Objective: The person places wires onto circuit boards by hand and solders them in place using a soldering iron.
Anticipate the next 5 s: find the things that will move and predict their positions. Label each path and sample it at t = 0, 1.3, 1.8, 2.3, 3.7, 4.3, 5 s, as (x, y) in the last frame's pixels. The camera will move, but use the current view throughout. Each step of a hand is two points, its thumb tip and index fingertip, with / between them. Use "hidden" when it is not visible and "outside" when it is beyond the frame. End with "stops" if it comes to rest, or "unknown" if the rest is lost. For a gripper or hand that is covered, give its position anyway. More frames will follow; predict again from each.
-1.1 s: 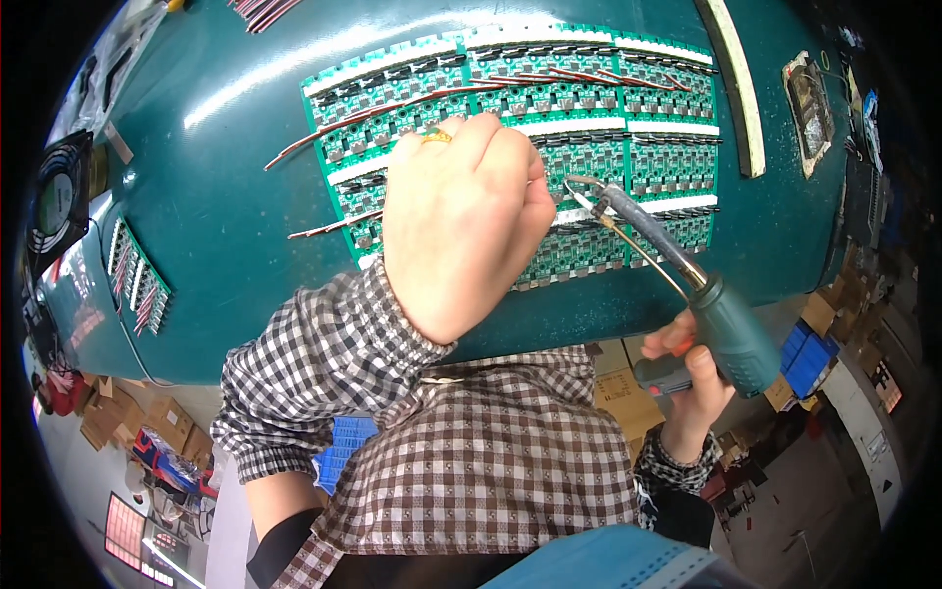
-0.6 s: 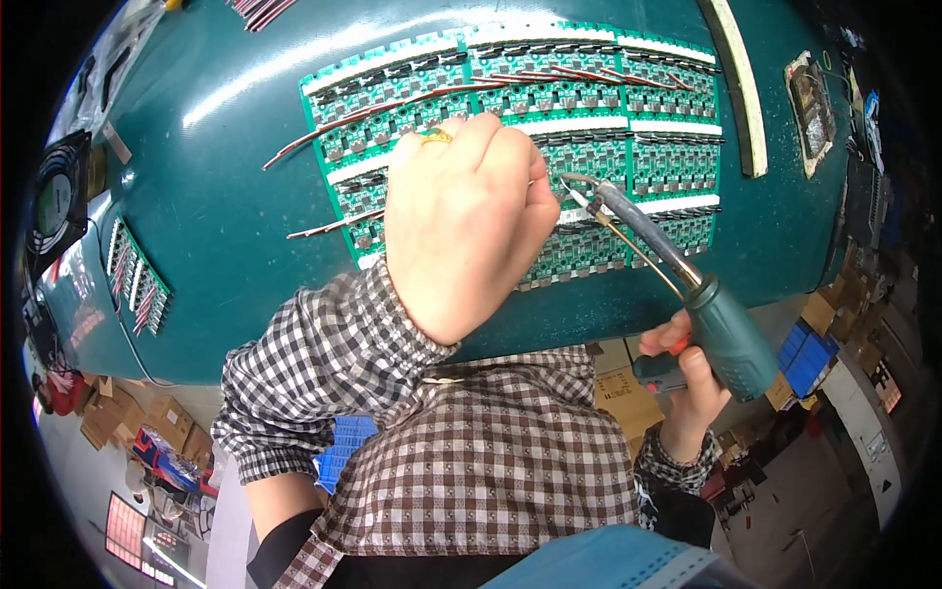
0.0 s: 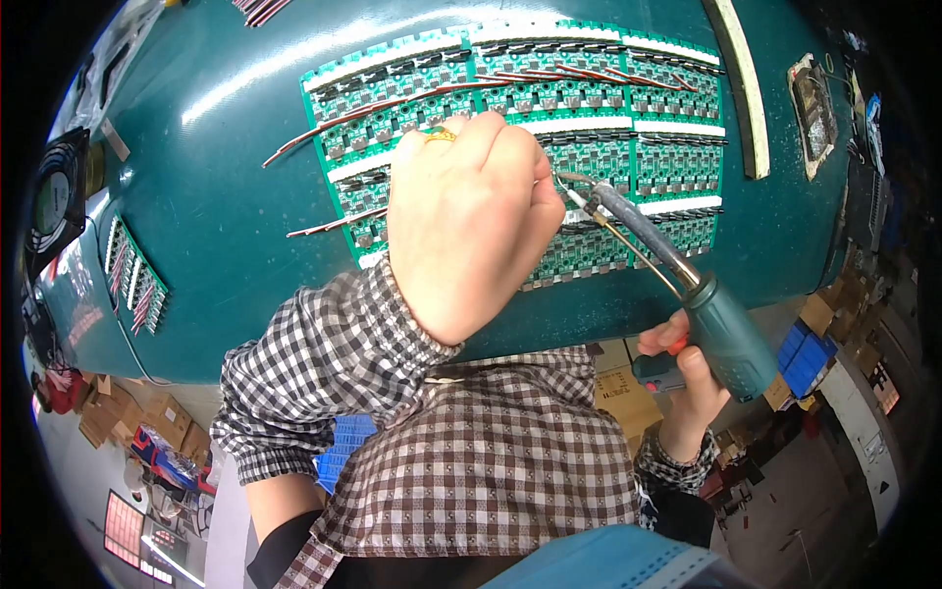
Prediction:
green soldering gun: (718, 324) (720, 333) (718, 328) (717, 328) (768, 300) (778, 288) (778, 288)
red, black and white wire: (371, 214) (371, 212) (370, 212) hidden (358, 219) stops
right hand: (681, 354)/(679, 307) (677, 361)/(678, 319) (674, 357)/(683, 301) (671, 356)/(681, 303) (765, 326)/(727, 294) (783, 305)/(744, 275) (780, 309)/(742, 277)

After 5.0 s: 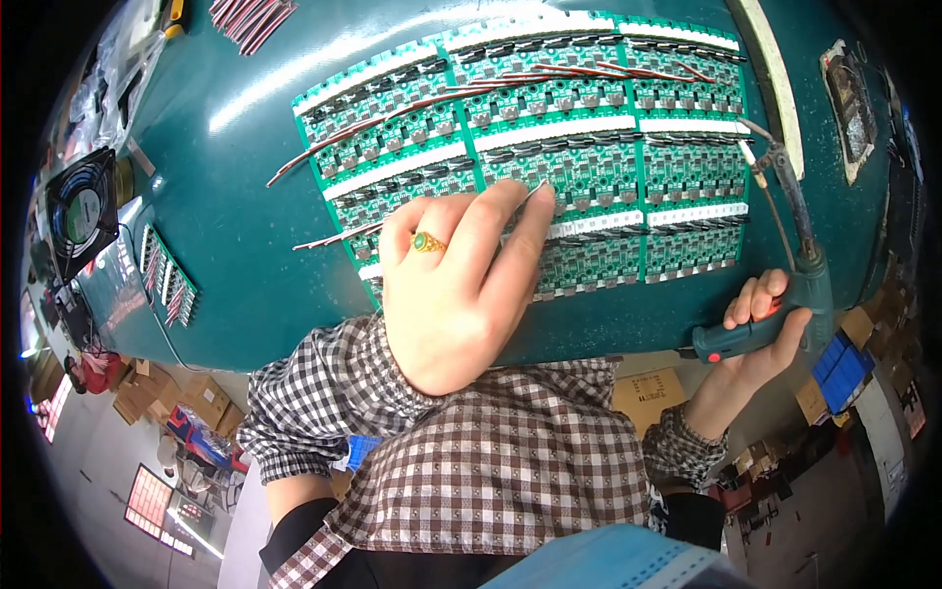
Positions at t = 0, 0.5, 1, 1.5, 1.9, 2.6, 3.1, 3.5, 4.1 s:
green soldering gun: (808, 294) (810, 291) (812, 290) (809, 283) (806, 271) (824, 249) (809, 244) (821, 255) (835, 261)
red, black and white wire: (371, 225) (373, 225) (437, 238) stops
left hand: (502, 251)/(551, 198) (503, 250)/(557, 195) (474, 210)/(534, 156) (516, 80)/(492, 7) (507, 77)/(477, 10) (449, 144)/(387, 62) (603, 69)/outside (623, 45)/(587, 3) (616, 49)/(615, 3)
right hand: (810, 317)/(771, 281) (812, 316)/(773, 280) (812, 315)/(777, 279) (813, 300)/(780, 271) (810, 285)/(779, 256) (825, 256)/(794, 220) (813, 268)/(777, 228) (825, 283)/(795, 241) (841, 289)/(815, 253)

